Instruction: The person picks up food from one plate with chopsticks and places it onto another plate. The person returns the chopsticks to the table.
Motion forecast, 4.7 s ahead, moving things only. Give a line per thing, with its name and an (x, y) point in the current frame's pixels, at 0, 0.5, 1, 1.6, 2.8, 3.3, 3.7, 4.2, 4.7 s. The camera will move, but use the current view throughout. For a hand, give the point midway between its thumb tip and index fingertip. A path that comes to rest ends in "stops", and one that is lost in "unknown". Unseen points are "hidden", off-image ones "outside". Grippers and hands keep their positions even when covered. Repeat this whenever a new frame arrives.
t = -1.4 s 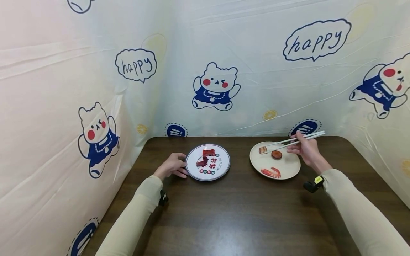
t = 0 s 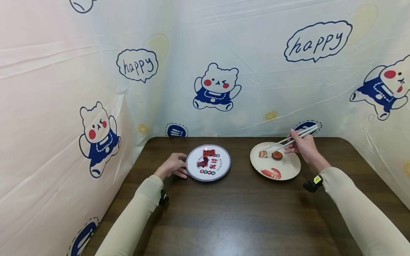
pale green chopsticks: (291, 139) (290, 138) (286, 137) (285, 136) (292, 141) (292, 141) (292, 139) (288, 140) (283, 140)
striped pork belly piece: (263, 154) (263, 154) (263, 155) (263, 156) (261, 149) (264, 147) (264, 147) (260, 148) (255, 149)
right hand: (284, 134) (281, 133) (277, 131) (276, 131) (289, 135) (290, 134) (290, 133) (286, 133) (280, 134)

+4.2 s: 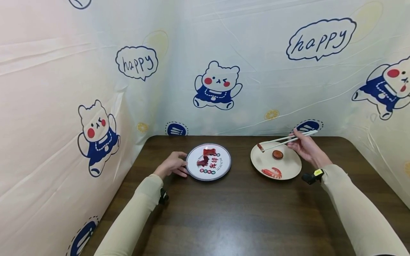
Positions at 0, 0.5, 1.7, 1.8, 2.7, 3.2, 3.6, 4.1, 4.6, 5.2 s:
pale green chopsticks: (289, 139) (284, 140) (270, 137) (269, 137) (257, 139) (250, 140) (243, 142) (238, 145) (233, 147) (230, 149)
striped pork belly piece: (261, 147) (256, 148) (244, 149) (242, 148) (232, 151) (225, 154) (220, 157) (214, 161) (210, 166) (207, 169)
right hand: (287, 133) (282, 133) (268, 130) (267, 130) (255, 131) (246, 132) (241, 135) (233, 137) (227, 140) (223, 142)

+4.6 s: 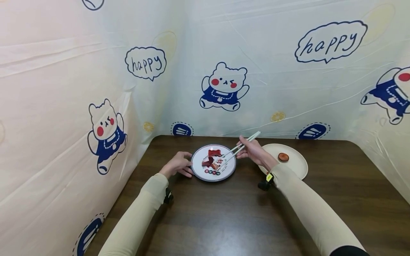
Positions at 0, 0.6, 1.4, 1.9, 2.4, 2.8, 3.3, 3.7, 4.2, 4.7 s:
pale green chopsticks: (239, 148) (236, 150) (234, 150) (234, 150) (234, 150) (237, 149) (242, 149) (247, 151) (255, 153) (268, 152)
right hand: (233, 141) (229, 143) (227, 144) (226, 144) (226, 143) (229, 142) (235, 142) (241, 143) (251, 144) (265, 144)

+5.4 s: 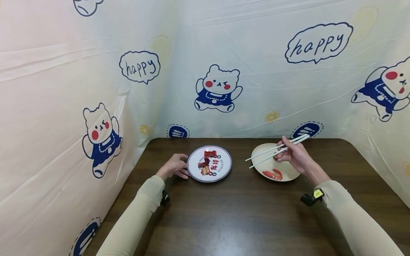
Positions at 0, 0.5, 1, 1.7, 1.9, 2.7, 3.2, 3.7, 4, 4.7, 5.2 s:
pale green chopsticks: (279, 149) (290, 150) (298, 151) (302, 151) (305, 151) (315, 150) (315, 150) (314, 150) (312, 150) stops
right hand: (276, 143) (288, 143) (295, 144) (300, 145) (302, 144) (311, 143) (311, 143) (308, 143) stops

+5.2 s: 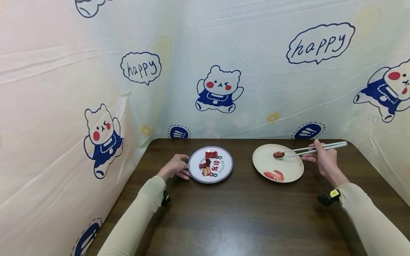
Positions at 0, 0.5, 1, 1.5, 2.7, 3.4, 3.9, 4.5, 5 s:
pale green chopsticks: (312, 150) (311, 151) (308, 148) (302, 145) (293, 143) (279, 141) (271, 143) (264, 144) (258, 145)
round brown food piece: (279, 155) (278, 156) (276, 153) (274, 153) (267, 153) (255, 153) (248, 156) (242, 158) (236, 159)
right hand: (307, 143) (308, 144) (306, 142) (300, 139) (289, 137) (275, 135) (267, 137) (260, 139) (254, 139)

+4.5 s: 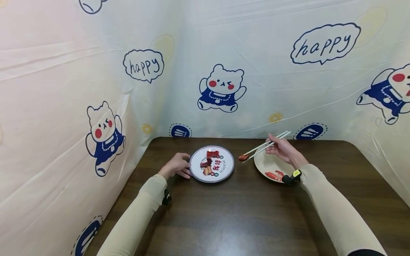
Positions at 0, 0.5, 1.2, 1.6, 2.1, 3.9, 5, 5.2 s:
pale green chopsticks: (266, 144) (260, 145) (252, 145) (250, 146) (246, 148) (240, 150) (244, 153) (245, 153)
round brown food piece: (243, 158) (237, 159) (231, 160) (228, 161) (224, 162) (216, 166) stops
right hand: (262, 139) (256, 139) (249, 139) (245, 140) (241, 141) (233, 143) (238, 146) (239, 145)

